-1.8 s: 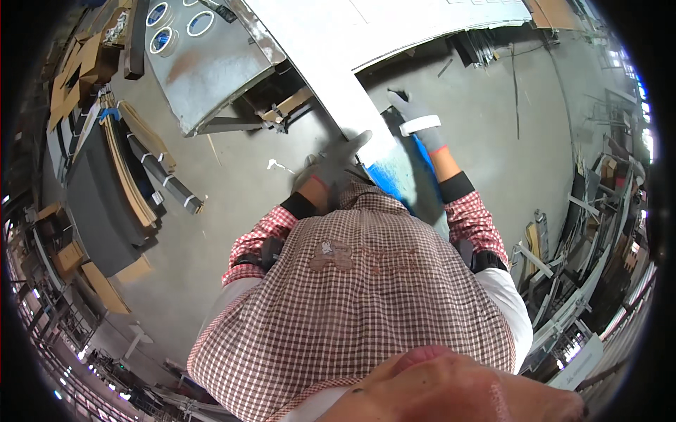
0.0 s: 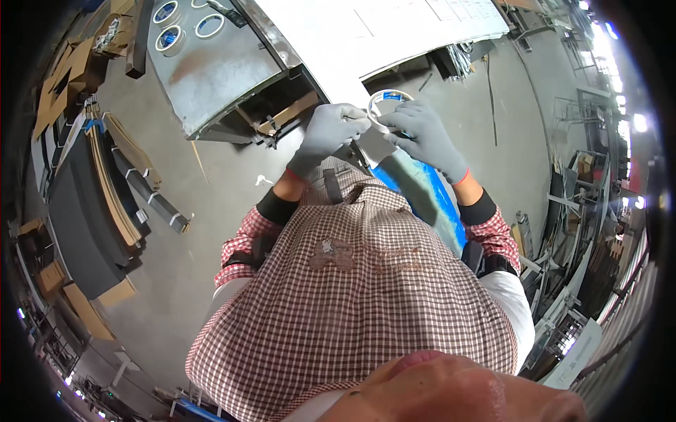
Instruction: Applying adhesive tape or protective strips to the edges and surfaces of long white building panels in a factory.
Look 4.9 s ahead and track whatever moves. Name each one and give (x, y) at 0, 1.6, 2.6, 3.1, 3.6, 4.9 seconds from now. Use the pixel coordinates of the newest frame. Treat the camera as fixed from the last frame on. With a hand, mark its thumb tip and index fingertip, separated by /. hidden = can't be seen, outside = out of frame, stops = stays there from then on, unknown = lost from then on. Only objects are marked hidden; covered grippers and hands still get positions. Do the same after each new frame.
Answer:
roll of tape: (391, 110) hidden (408, 84) (411, 96) (414, 109) (364, 107)
bundle of long white panels: (330, 74) (286, 73) (319, 66) (351, 105) (384, 160) (402, 192)
left hand: (365, 124)/(364, 124) (340, 143)/(343, 140) (375, 128)/(372, 111) (359, 145)/(358, 150) (381, 144)/(348, 142) (356, 122)/(358, 118)
right hand: (387, 137)/(380, 119) (360, 107)/(362, 101) (384, 99)/(388, 100) (407, 121)/(408, 122) (393, 125)/(392, 123) (353, 128)/(365, 107)

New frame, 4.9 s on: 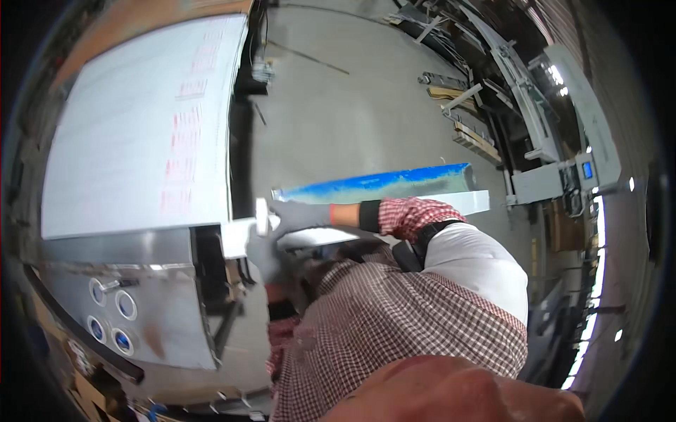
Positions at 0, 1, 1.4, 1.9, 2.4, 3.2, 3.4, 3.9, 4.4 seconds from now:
blue-topped metal stand: (380, 186) (380, 186) (380, 186) (380, 186) (380, 186) (380, 186) (380, 186) (380, 186) (407, 194)
roll of tape: (262, 216) hidden hidden hidden hidden (491, 32) (451, 33) hidden hidden
bundle of long white panels: (354, 224) (365, 233) (464, 157) (493, 133) (490, 64) (503, 20) hidden hidden hidden
left hand: (272, 233)/(269, 226) (252, 272)/(249, 256) (457, 212)/(449, 197) (488, 134)/(482, 127) (488, 61)/(481, 54) (399, 107)/(393, 112) (403, 105)/(396, 111) (470, 179)/(463, 185) (462, 203)/(455, 204)
right hand: (276, 239)/(262, 213) (392, 230)/(367, 211) (506, 193)/(484, 162) (518, 205)/(513, 191) (497, 133)/(492, 124) (492, 23)/(489, 22) (453, 37)/(453, 37) (457, 121)/(449, 121) (424, 179)/(417, 177)

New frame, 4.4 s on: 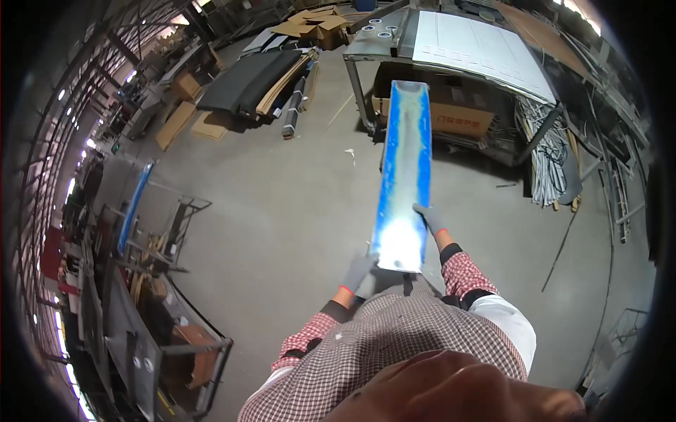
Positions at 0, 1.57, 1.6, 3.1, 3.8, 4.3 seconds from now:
blue-topped metal stand: (406, 174) (402, 57) stops
bundle of long white panels: (426, 38) (413, 68) (414, 69) (418, 78) (421, 87) (417, 77)
left hand: (376, 257)/(377, 256) (414, 62)/(406, 63) (415, 61)/(406, 63) (411, 78)/(403, 85) (403, 105)/(403, 107) (418, 88)/(422, 89)
right hand: (418, 207)/(421, 210) (420, 72)/(418, 76) (421, 74)/(419, 78) (420, 84)/(423, 92) (423, 92)/(426, 96) (410, 66)/(416, 68)

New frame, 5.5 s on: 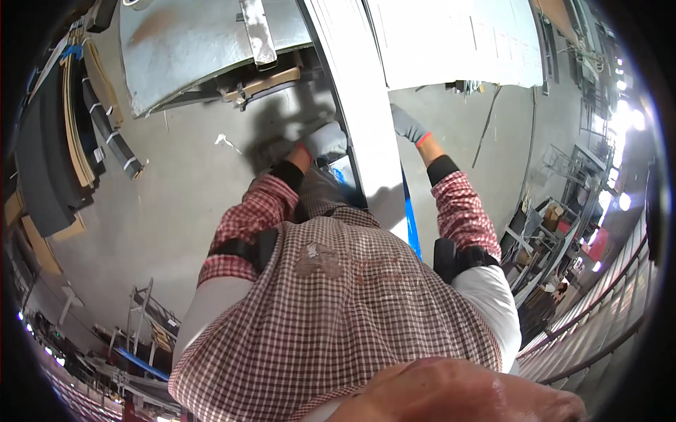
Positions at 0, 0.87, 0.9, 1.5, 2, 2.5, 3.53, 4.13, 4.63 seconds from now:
blue-topped metal stand: (408, 216) (408, 216) (408, 216) (408, 216) (408, 216) (408, 216) (408, 216) (383, 176) (422, 219)
roll of tape: hidden (433, 115) (435, 118) (388, 141) (394, 142) (399, 143) (460, 172) hidden hidden
bundle of long white panels: (364, 116) (384, 120) (385, 114) (387, 215) (377, 181) (381, 222) (342, 92) outside outside
left hand: (335, 145)/(341, 140) (387, 142)/(386, 113) (379, 129)/(374, 102) (356, 168)/(322, 129) (347, 150)/(350, 134) (381, 155)/(384, 142) outside (325, 79)/(327, 73) (369, 46)/(368, 52)
right hand: (376, 123)/(371, 118) (400, 125)/(400, 120) (400, 120)/(399, 116) (395, 149)/(380, 140) (375, 133)/(371, 132) (370, 172)/(379, 143) (468, 168)/(469, 161) (398, 173)/(397, 173) (446, 148)/(446, 145)

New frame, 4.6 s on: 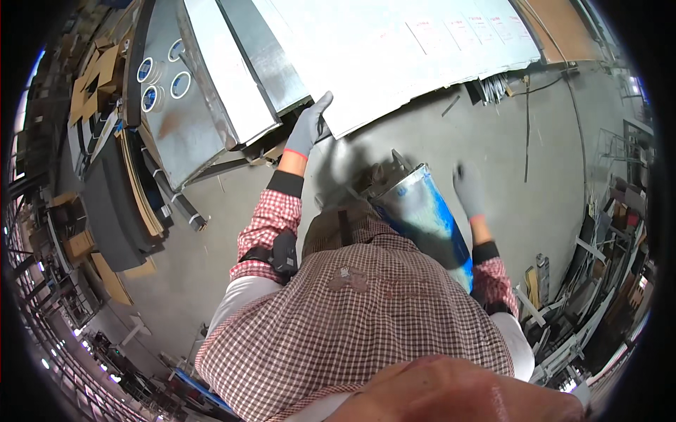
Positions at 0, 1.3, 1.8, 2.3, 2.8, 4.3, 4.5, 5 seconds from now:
roll of tape: hidden hidden hidden hidden hidden (399, 162) (450, 131) (433, 150)
bundle of long white panels: (308, 58) (337, 82) (326, 81) (340, 88) (357, 137) (364, 138) (355, 129) (412, 225)
left hand: (330, 96)/(338, 99) (341, 201)/(349, 177) (350, 181)/(355, 171) (393, 174)/(391, 163) (386, 193)/(378, 178) (400, 180)/(399, 161) (378, 161)/(380, 148) (390, 189)/(386, 172)
right hand: (455, 173)/(456, 169) (392, 190)/(375, 187) (368, 167)/(382, 141) (397, 172)/(396, 167) (418, 174)/(412, 174) (405, 175)/(405, 168) (419, 148)/(421, 143) (415, 161)/(417, 158)

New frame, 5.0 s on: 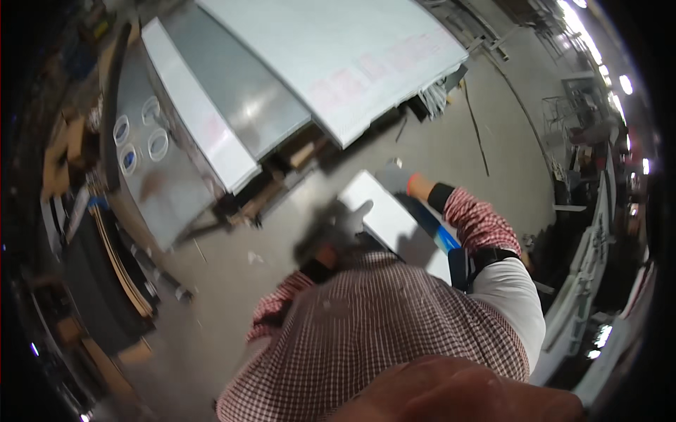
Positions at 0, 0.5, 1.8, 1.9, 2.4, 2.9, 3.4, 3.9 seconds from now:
blue-topped metal stand: (435, 230) (435, 230) (435, 230) (435, 230) (435, 230) (435, 230) (427, 221) (421, 215)
roll of tape: (396, 165) (393, 176) (382, 178) (382, 177) (385, 173) hidden hidden hidden
bundle of long white panels: (399, 230) (391, 222) (398, 218) (399, 216) (383, 201) (231, 113) (198, 112) (204, 114)
left hand: (370, 205)/(361, 194) (359, 221)/(353, 207) (381, 200)/(370, 179) (379, 198)/(367, 176) (328, 189)/(329, 174) (248, 188)/(240, 175) (230, 179)/(220, 173) (320, 150)/(321, 149)
right hand: (384, 179)/(385, 176) (388, 183)/(381, 182) (386, 186)/(378, 179) (383, 178)/(380, 175) (383, 177)/(384, 174) (276, 122)/(275, 119) (203, 100)/(221, 98) (404, 177)/(406, 172)

